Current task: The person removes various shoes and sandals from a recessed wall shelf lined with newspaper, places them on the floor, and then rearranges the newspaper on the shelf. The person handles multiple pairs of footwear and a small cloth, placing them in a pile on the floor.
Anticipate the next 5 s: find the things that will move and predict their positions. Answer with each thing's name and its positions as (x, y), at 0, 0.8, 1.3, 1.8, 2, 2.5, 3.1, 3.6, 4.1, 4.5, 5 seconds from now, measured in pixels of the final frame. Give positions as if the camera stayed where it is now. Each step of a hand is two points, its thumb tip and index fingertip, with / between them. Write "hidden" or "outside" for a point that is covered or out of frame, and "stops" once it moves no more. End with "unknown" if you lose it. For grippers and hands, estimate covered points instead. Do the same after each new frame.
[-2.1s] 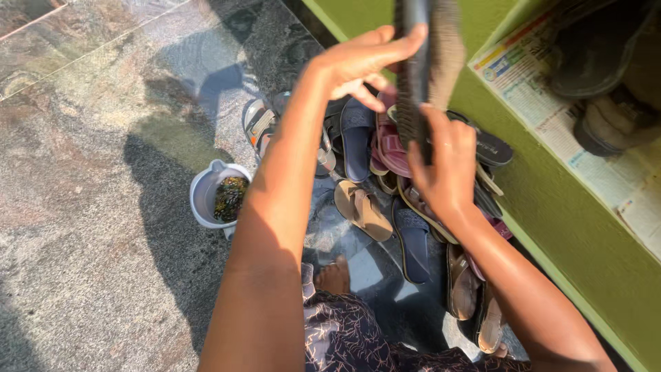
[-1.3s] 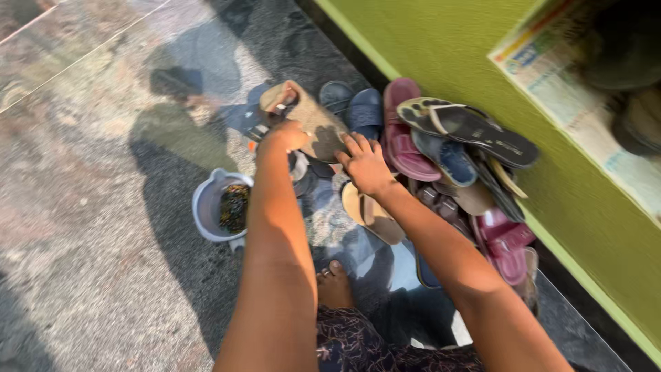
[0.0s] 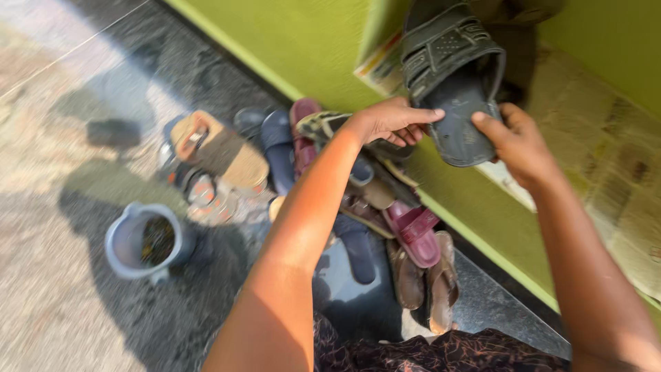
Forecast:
black slide sandal: (454, 83) (271, 117) (289, 116) (263, 113) stops
brown fabric slipper: (518, 62) (518, 62) (518, 62) (546, 79) (548, 86) (560, 136) (293, 106) stops
olive strapped sandals: (527, 10) (527, 10) (527, 10) (527, 10) (527, 10) (527, 10) (527, 10) (527, 10) (472, 48) (362, 114) (307, 95)
left hand: (440, 112)/(425, 133) (274, 145)/(269, 152) (308, 148)/(297, 145) (506, 110)/(485, 89) (522, 106)/(490, 93) (537, 96)/(493, 120) (287, 118)/(276, 122) (351, 94)/(335, 88) (462, 87)/(463, 58) (381, 175)/(370, 142) (315, 130)/(315, 112)
right hand: (477, 115)/(476, 116) (289, 141)/(298, 144) (368, 152)/(368, 142) (546, 106)/(559, 105) (554, 104)/(547, 113) (607, 106)/(593, 121) (324, 121)/(323, 119) (419, 82)/(419, 74) (467, 88)/(479, 53) (393, 164)/(391, 126) (323, 140)/(327, 119)

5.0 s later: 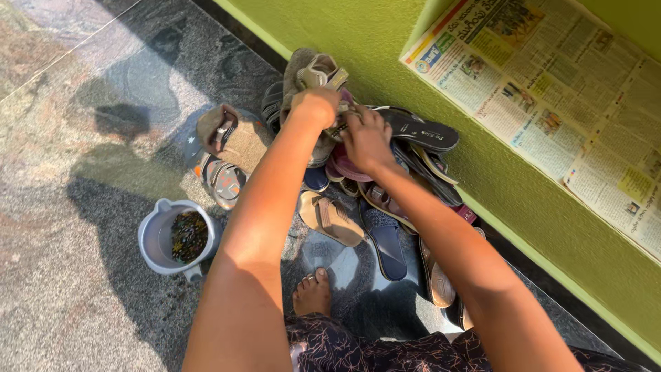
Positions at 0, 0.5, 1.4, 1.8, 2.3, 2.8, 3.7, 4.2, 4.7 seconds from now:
olive strapped sandals: (323, 88) (366, 75) stops
dark multicolored cloth: (188, 236) (188, 236) (188, 236) (188, 236) (251, 223) (223, 208) (239, 208) (233, 205) (233, 203)
left hand: (331, 124)/(330, 104) (355, 74)/(348, 40) (383, 153)/(372, 89) (213, 218)/(214, 206) (260, 214)/(255, 208) (237, 217)/(199, 189) (224, 188)/(244, 185) (243, 212)/(247, 189) (238, 213)/(242, 212)
right hand: (343, 135)/(346, 112) (324, 164)/(318, 148) (442, 197)/(439, 174) (300, 222)/(288, 209) (263, 219)/(244, 195) (248, 200)/(228, 179) (239, 209)/(244, 185) (251, 210)/(256, 207) (244, 216)/(233, 201)

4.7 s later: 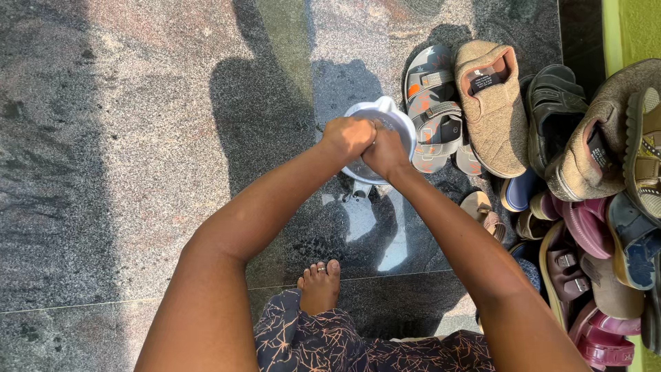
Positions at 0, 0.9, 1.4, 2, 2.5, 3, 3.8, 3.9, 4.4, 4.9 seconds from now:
dark multicolored cloth: (375, 127) (363, 185) hidden hidden hidden hidden (378, 159) (384, 150) (460, 238) (457, 287)
left hand: (362, 135)/(363, 137) (384, 164)/(398, 158) (374, 123)/(373, 121) (351, 122)/(364, 110) (345, 133)/(360, 118) (401, 172)/(432, 171) (374, 156)/(385, 149) (377, 157)/(390, 139) (439, 258)/(476, 243) (634, 358)/(651, 357)
right hand: (363, 142)/(367, 121) (366, 188)/(378, 186) (359, 132)/(363, 124) (349, 132)/(371, 106) (349, 132)/(371, 108) (390, 191)/(407, 197) (383, 159)/(398, 144) (387, 159)/(405, 137) (451, 235)/(469, 233) outside

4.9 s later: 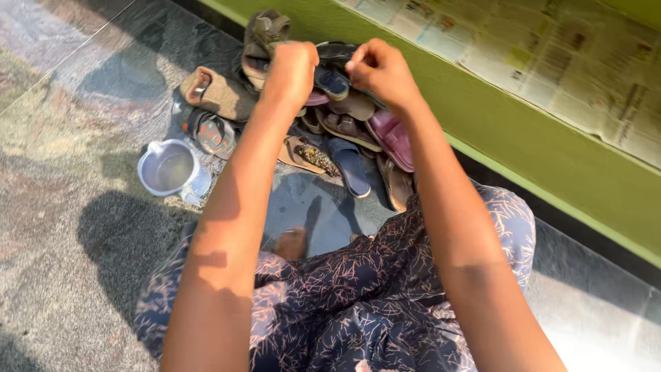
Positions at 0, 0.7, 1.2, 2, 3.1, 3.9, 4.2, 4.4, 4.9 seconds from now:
newspaper sheet with green and yellow border: (568, 67) (659, 91) (651, 83) outside outside outside outside outside outside
left hand: (309, 70)/(314, 64) (474, 86)/(457, 73) (458, 85)/(439, 72) (495, 39)/(481, 35) (633, 254)/(625, 255) (566, 221)/(559, 224) (568, 214)/(557, 208) (647, 206)/(634, 204) outside
right hand: (355, 72)/(362, 69) (613, 176)/(639, 171) (629, 190)/(630, 187) outside outside outside outside outside outside

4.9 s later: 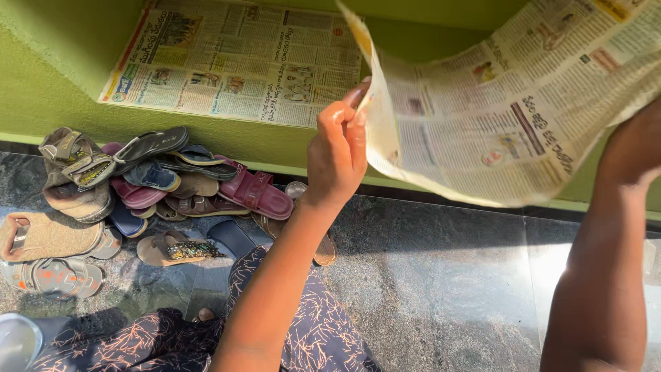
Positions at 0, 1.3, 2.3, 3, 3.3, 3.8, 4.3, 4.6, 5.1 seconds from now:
newspaper sheet with green and yellow border: (496, 124) (336, 80) stops
newspaper sheet with red stripe: (238, 62) (238, 62) (235, 132) (400, 220) (468, 265) (464, 237) (438, 228) (400, 130) (281, 27)
left hand: (359, 114)/(347, 107) (257, 119)/(227, 108) (154, 181)/(127, 160) (330, 248)/(333, 206) (401, 220)/(404, 199) (381, 214)/(388, 207) (345, 227)/(342, 227) (214, 183)/(217, 183) (105, 70)/(115, 74)
right hand: (644, 65)/(648, 48) (295, 134)/(297, 112) (354, 144)/(361, 141) (475, 276)/(477, 263) (576, 283)/(577, 262) (573, 205)/(562, 201) (517, 191)/(508, 184) (508, 91)/(500, 81) (447, 28)/(443, 21)

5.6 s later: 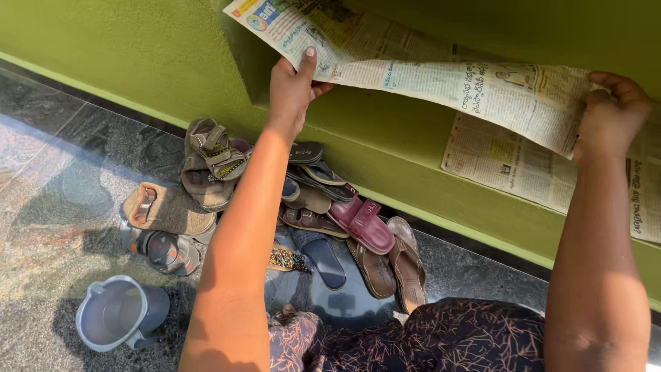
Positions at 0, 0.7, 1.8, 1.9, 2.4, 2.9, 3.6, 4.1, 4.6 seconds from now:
newspaper sheet with red stripe: (418, 67) (420, 87) (383, 89) (383, 89) (394, 92) (390, 80) (388, 83) (386, 93) (386, 90)
left hand: (310, 47)/(319, 54) (317, 68)/(315, 81) (311, 105)/(288, 112) (314, 104)/(294, 113) (304, 131)/(307, 109) (309, 69)/(312, 60) (292, 95)/(309, 77) (292, 126)/(304, 114) (298, 119)/(303, 100)
right hand: (592, 97)/(592, 81) (566, 122)/(567, 110) (352, 96)/(362, 96) (350, 92)/(362, 85) (377, 151)/(379, 125) (390, 104)/(392, 91) (383, 118)/(382, 100) (348, 103)/(364, 90) (419, 91)/(438, 84)

